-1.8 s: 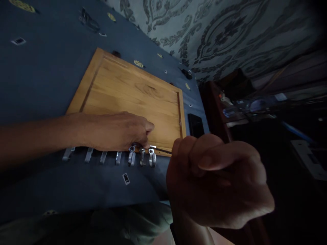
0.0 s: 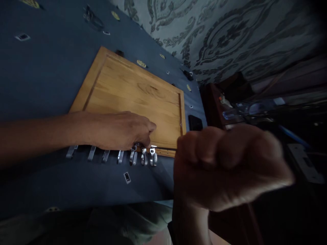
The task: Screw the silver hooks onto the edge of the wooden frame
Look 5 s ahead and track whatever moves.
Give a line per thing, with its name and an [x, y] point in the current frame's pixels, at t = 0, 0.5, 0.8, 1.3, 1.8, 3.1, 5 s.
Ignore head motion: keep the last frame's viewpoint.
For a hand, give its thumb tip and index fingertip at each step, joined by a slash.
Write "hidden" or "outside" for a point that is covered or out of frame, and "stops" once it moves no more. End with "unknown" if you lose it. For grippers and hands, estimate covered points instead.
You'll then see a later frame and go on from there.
left hand: [139, 143]/[141, 153] [142, 148]/[140, 153] [142, 146]/[140, 152] [141, 146]/[138, 152] [138, 144]/[142, 152] [135, 143]/[142, 155] [143, 148]/[144, 155]
right hand: [266, 108]/[240, 171] [249, 130]/[246, 181] [247, 130]/[241, 178] [240, 126]/[243, 174] [244, 128]/[232, 177] unknown

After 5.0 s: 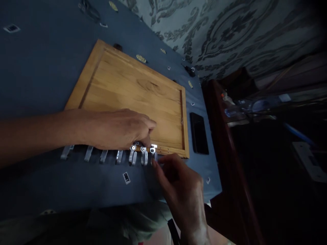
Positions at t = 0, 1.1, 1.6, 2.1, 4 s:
left hand: [142, 147]/[143, 153] [134, 139]/[140, 151] [132, 140]/[140, 151] [132, 141]/[140, 152] [140, 142]/[139, 152]

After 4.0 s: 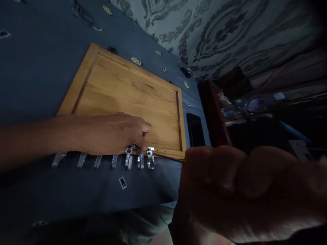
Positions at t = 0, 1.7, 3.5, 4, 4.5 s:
yellow-handled screwdriver: [181, 161] hidden hidden [196, 160] [203, 165]
left hand: [137, 146]/[137, 156] [130, 144]/[136, 155] [135, 143]/[140, 155] [135, 142]/[140, 156] [138, 142]/[145, 156]

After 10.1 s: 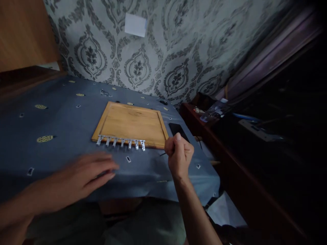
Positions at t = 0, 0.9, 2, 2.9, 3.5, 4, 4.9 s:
yellow-handled screwdriver: [164, 154] [156, 128] [154, 129] [152, 127] [152, 123] [152, 120] [147, 127]
left hand: [107, 176]/[115, 173] [140, 156]/[139, 143] [144, 152]/[139, 147] stops
right hand: [178, 134]/[172, 154] [171, 108]/[171, 130] [167, 111]/[168, 132] [166, 107]/[167, 130] [161, 106]/[155, 119] [155, 112]/[155, 122] [155, 113]/[156, 124]

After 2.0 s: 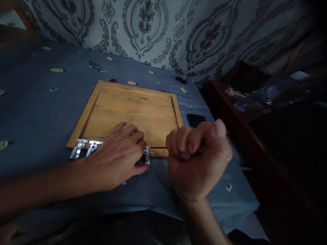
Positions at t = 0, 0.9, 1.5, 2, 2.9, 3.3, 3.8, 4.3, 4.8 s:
yellow-handled screwdriver: [164, 148] [160, 148] [161, 137] [162, 136] [149, 143] [156, 135] [146, 145] [157, 146] [151, 144]
right hand: [206, 111]/[197, 158] [208, 103]/[197, 159] [190, 97]/[170, 129] [172, 117]/[170, 141] [169, 112]/[170, 140] [163, 109]/[154, 138] [165, 114]/[177, 148] [190, 112]/[195, 152] [175, 114]/[180, 148]

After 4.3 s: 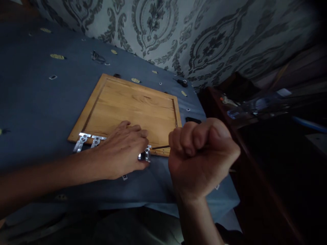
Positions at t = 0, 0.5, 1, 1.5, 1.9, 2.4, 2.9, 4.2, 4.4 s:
yellow-handled screwdriver: [168, 146] [160, 144] [158, 145] [159, 144] [159, 144] [164, 144] [161, 143] [171, 129] [173, 130]
left hand: [145, 160]/[140, 155] [144, 159]/[140, 155] [128, 135]/[137, 142] [130, 143]/[143, 154] [137, 144]/[143, 154] [136, 143]/[141, 153] [134, 144]/[142, 154] unknown
right hand: [205, 117]/[205, 154] [188, 118]/[188, 149] [185, 119]/[186, 152] [181, 121]/[185, 152] [187, 119]/[187, 153] [199, 123]/[201, 154] [191, 122]/[192, 153] [171, 107]/[166, 117] [176, 109]/[172, 112]

